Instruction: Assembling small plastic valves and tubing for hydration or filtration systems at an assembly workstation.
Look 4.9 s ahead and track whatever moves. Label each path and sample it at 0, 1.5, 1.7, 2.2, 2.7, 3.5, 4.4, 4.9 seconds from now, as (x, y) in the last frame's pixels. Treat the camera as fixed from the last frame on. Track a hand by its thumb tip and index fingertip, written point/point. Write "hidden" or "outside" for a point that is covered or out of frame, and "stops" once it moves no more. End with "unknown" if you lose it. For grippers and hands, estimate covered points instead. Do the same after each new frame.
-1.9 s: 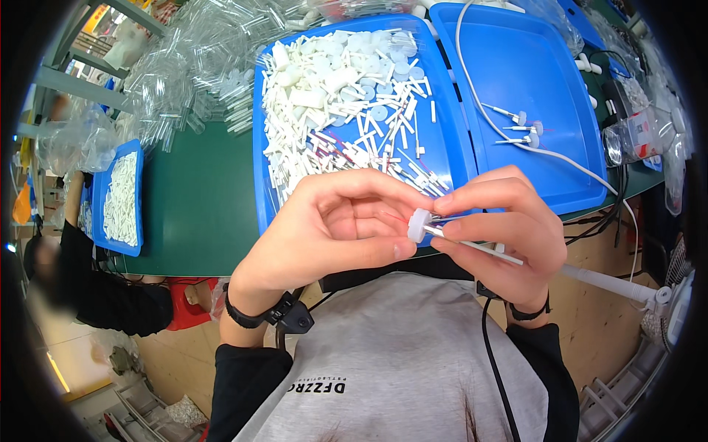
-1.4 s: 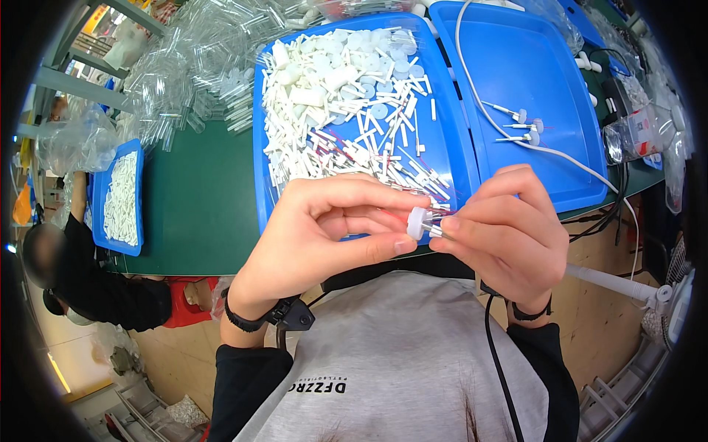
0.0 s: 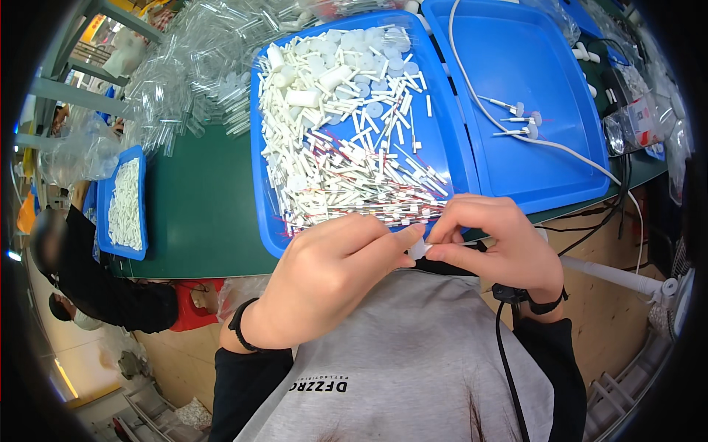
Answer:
red-wired rod with translucent disc: (421, 250) (457, 195) (457, 195) (501, 156) (498, 162) (486, 161) (435, 180) (442, 187)
short white tube: hidden hidden hidden hidden hidden (399, 167) (411, 185) (410, 195)
left hand: (398, 265)/(414, 231) (342, 183)/(338, 155) (381, 184)/(383, 158) (384, 166)/(389, 151) (369, 170)/(380, 153) (386, 174)/(383, 163) (405, 196)/(406, 183) (406, 201)/(403, 194)
right hand: (434, 257)/(438, 247) (460, 216)/(464, 201) (459, 217)/(463, 200) (482, 187)/(492, 151) (482, 185)/(491, 135) (464, 166)/(471, 127) (427, 203)/(426, 161) (443, 209)/(451, 153)

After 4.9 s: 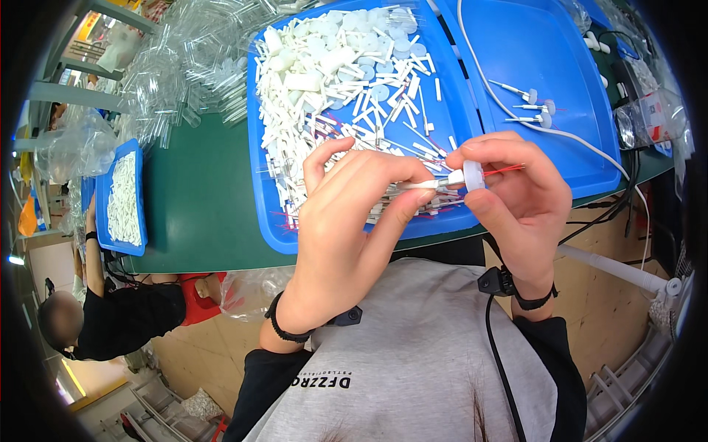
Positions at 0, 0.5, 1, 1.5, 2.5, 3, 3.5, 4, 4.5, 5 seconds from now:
red-wired rod with translucent disc: (457, 178) (447, 191) (537, 122) (543, 174) stops
short white tube: hidden hidden (348, 165) (341, 184) (363, 197) (375, 203) (388, 208) (402, 213) (416, 212) (413, 212)
thin rod with red wires: hidden hidden hidden (415, 173) (419, 192) (452, 175) (454, 185) (421, 212) (434, 205) (429, 209)
left hand: (416, 192)/(414, 184) (423, 201)/(413, 189) (350, 171)/(348, 166) (339, 195)/(335, 181) unknown
right hand: (457, 201)/(467, 140) (451, 214)/(452, 169) (542, 136)/(553, 109) (431, 182)/(430, 169) (442, 197)/(430, 181) (454, 182)/(453, 167) (457, 188)/(460, 167) (424, 211)/(425, 192) stops

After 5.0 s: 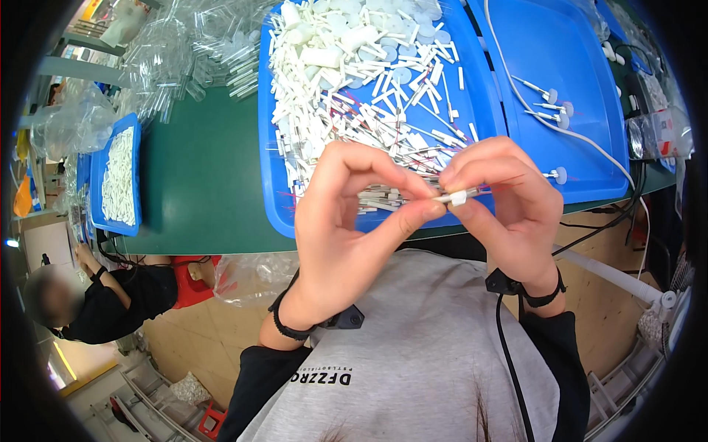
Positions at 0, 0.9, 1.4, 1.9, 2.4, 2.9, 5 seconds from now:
short white tube: (440, 200) (461, 185) (473, 193) hidden hidden hidden hidden
thin rod with red wires: (457, 198) (476, 180) (487, 187) (497, 167) (496, 164) (492, 162) hidden
translucent plastic disc: hidden hidden (411, 97) (414, 109) (412, 103) (382, 109) hidden
left hand: (423, 203)/(396, 170) (443, 122)/(415, 89) (415, 118)/(408, 94) (414, 121)/(411, 100) (405, 117)/(407, 93) (392, 118)/(387, 85) (429, 247)/(449, 231)
right hand: (448, 200)/(451, 181) (472, 187)/(479, 169) (482, 195)/(491, 177) (503, 178)/(504, 162) (506, 176)/(506, 157) (501, 174)/(510, 154) (468, 242)/(470, 221)

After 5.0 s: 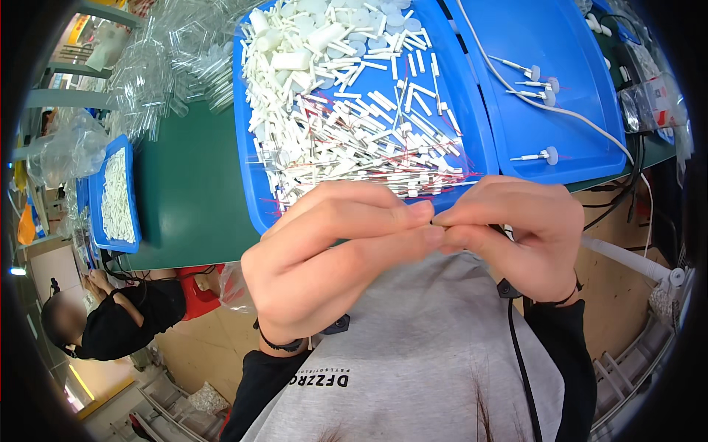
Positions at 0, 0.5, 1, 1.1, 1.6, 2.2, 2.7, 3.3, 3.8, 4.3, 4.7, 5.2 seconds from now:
thin rod with red wires: hidden (448, 226) (503, 143) (530, 90) (509, 92) stops
translucent plastic disc: hidden (440, 228) (477, 132) (516, 75) stops
thin rod with red wires: hidden hidden hidden hidden (400, 156) (513, 114) (482, 132) (446, 150) (444, 169) (453, 168) (451, 180) (525, 127)
short white tube: hidden hidden hidden hidden hidden hidden (407, 141) (399, 147) (429, 165) (441, 166) (429, 173) (520, 124)
left hand: (405, 244)/(419, 227) (411, 240)/(428, 213) (371, 193)/(365, 153) (340, 181)/(340, 152) (341, 177)/(347, 161) (405, 147)/(412, 135) (397, 149)/(398, 141) (392, 158)/(393, 146) (409, 171)/(417, 162) (415, 177)/(429, 164) (424, 178)/(436, 145) (428, 132)/(417, 101)
right hand: (448, 235)/(447, 214) (455, 231)/(437, 226) (521, 156)/(515, 133) (538, 122)/(538, 100) (448, 160)/(432, 144) (543, 134)/(532, 111) (513, 145)/(501, 122) (489, 164)/(472, 135) (465, 182)/(448, 152) (468, 176)/(460, 153) (458, 191)/(453, 171) (528, 143)/(525, 126)

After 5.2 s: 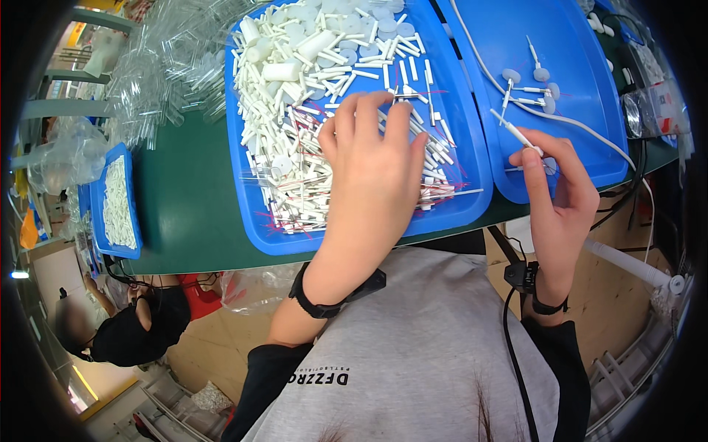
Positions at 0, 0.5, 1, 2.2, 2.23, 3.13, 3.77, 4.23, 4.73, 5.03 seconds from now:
thin rod with red wires: (521, 137) (520, 143) (524, 141) (521, 153) (518, 154) (530, 148) (552, 253) (532, 269) (532, 235) (529, 229)
short white tube: (517, 134) (515, 137) (520, 136) (516, 148) (515, 150) (529, 144) (567, 257) (540, 271) (544, 237) (542, 232)
translucent plastic disc: hidden hidden hidden (412, 127) (412, 128) (406, 188) (428, 222) (420, 218) (424, 226) (421, 229)
left hand: (421, 142)/(410, 110) (434, 132)/(408, 93) (345, 63)/(325, 18) (405, 145)/(414, 117) (404, 146)/(413, 119) (404, 213)/(395, 163) (423, 246)/(417, 188) (421, 244)/(415, 194) (425, 251)/(421, 198) (424, 256)/(418, 200)
right hand: (524, 153)/(521, 135) (524, 158)/(518, 137) (525, 160)/(520, 139) (518, 168)/(517, 149) (518, 168)/(517, 149) (516, 166)/(512, 134) (504, 246)/(536, 233) (471, 268)/(498, 260) (486, 238)/(497, 221) (489, 231)/(504, 213)

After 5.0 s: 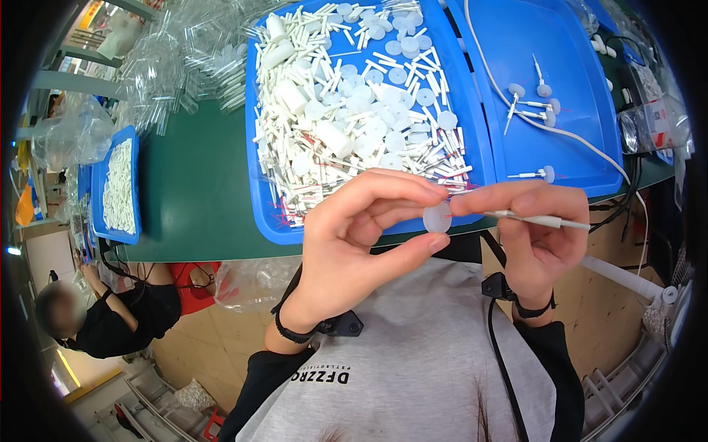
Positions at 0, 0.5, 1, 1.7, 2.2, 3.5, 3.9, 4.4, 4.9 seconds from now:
thin rod with red wires: (533, 219) (500, 227) (461, 221) (451, 225) (523, 130) hidden hidden (530, 137) (530, 137)
short white tube: (544, 221) (514, 230) (484, 227) (485, 222) hidden hidden hidden hidden hidden
translucent plastic disc: (437, 217) (425, 205) (429, 211) (434, 236) hidden hidden (531, 129) stops
thin rod with red wires: hidden hidden hidden hidden hidden (500, 146) (515, 163) (508, 169) (509, 182)
translucent plastic disc: hidden hidden hidden hidden hidden (386, 147) (415, 183) (427, 187) (428, 190)
left hand: (434, 247)/(433, 192) (426, 231)/(417, 178) (426, 235)/(429, 188) (435, 253)/(425, 226) (407, 217)/(394, 169) (383, 162)/(384, 143) (413, 205)/(417, 153) (413, 211)/(429, 158) (423, 214)/(428, 163)
right hand: (497, 222)/(512, 202) (473, 235)/(482, 218) (454, 228)/(461, 203) (453, 231)/(449, 222) (535, 147)/(542, 136) (496, 159)/(491, 138) (502, 165)/(503, 144) (487, 184)/(492, 152) (482, 193)/(496, 165)

